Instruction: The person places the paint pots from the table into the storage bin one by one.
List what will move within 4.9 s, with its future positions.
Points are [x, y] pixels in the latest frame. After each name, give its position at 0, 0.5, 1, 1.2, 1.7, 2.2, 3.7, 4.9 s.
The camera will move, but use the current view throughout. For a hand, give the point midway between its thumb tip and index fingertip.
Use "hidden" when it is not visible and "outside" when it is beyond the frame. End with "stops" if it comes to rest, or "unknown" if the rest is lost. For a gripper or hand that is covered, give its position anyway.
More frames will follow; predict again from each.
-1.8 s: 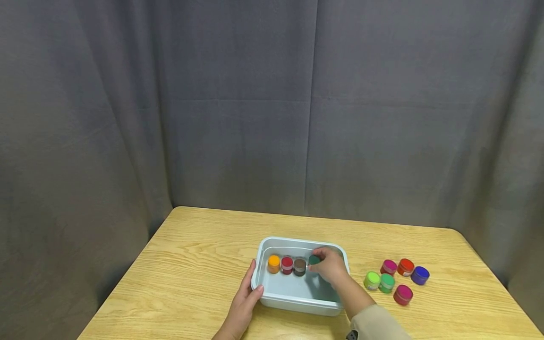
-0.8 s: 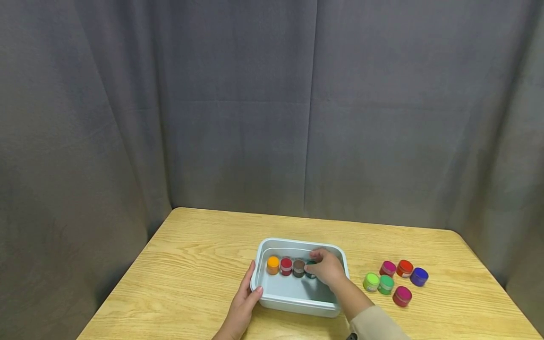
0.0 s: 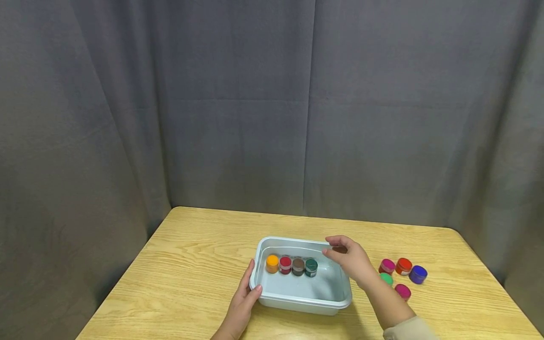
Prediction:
magenta paint pot: [403, 293] [403, 293] [403, 293] [403, 293] [403, 293] [401, 294] [374, 265] [301, 261]
right hand: [323, 242] [353, 247] [380, 257] [386, 262] [390, 272] [390, 278] [365, 254] [297, 254]

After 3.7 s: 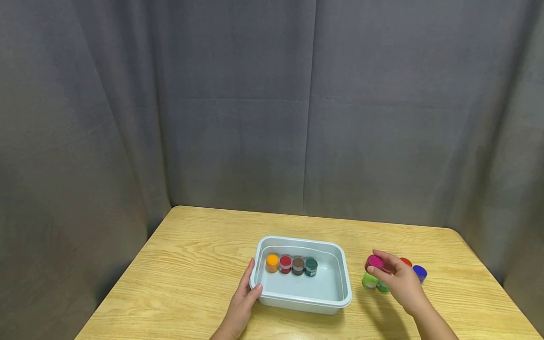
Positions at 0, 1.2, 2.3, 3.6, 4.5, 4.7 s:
magenta paint pot: [374, 264] [301, 260] [273, 270] [269, 274] stops
right hand: [365, 254] [297, 253] [271, 265] [278, 258] [328, 245] [340, 247]

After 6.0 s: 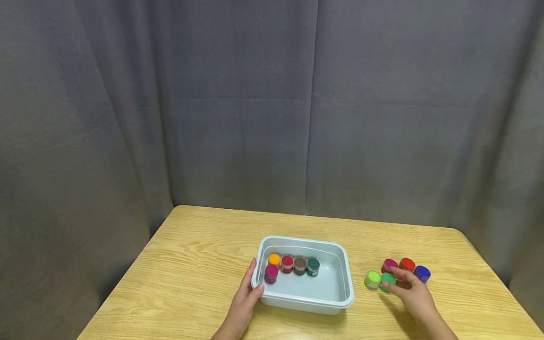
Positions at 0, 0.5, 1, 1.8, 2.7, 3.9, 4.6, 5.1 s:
mint green paint pot: [388, 282] [387, 282] [389, 281] [374, 262] [300, 261] [286, 273] stops
right hand: [380, 268] [380, 271] [380, 270] [368, 253] [298, 253] [285, 268] [287, 265] [311, 252]

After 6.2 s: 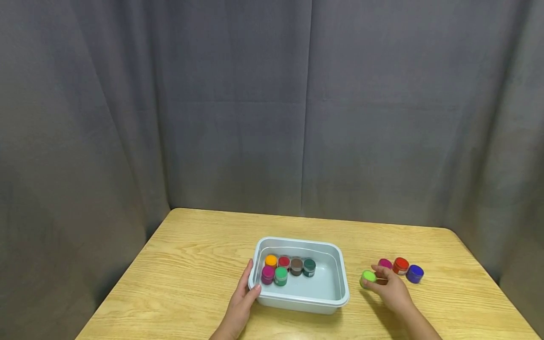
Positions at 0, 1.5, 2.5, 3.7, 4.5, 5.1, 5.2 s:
lime green paint pot: [368, 280] [332, 248] [296, 272] [293, 278] stops
right hand: [362, 267] [327, 242] [294, 266] [298, 263] [354, 243] [393, 245] [397, 247]

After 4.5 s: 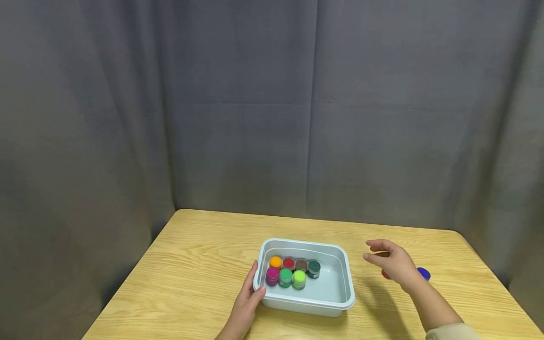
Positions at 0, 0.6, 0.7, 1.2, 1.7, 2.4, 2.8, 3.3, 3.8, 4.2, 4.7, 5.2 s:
blue paint pot: [423, 274] [423, 274] [423, 274] [422, 276] [421, 281] [409, 263] [378, 254] [339, 255] [317, 265] [314, 270] [313, 273] [312, 276]
right hand: [360, 245] [399, 247] [404, 249] [411, 262] [411, 269] [400, 252] [372, 245] [334, 247] [314, 258] [310, 264] [309, 268] [309, 270]

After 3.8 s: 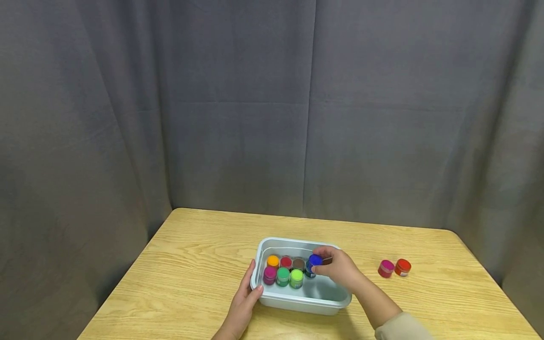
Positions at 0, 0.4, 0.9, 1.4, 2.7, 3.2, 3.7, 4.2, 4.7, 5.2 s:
blue paint pot: [314, 263] [312, 269] [310, 272] [309, 275] stops
right hand: [311, 257] [307, 263] [306, 267] [306, 269] [332, 246] [369, 242] [397, 250] [398, 257] [394, 259] [398, 255]

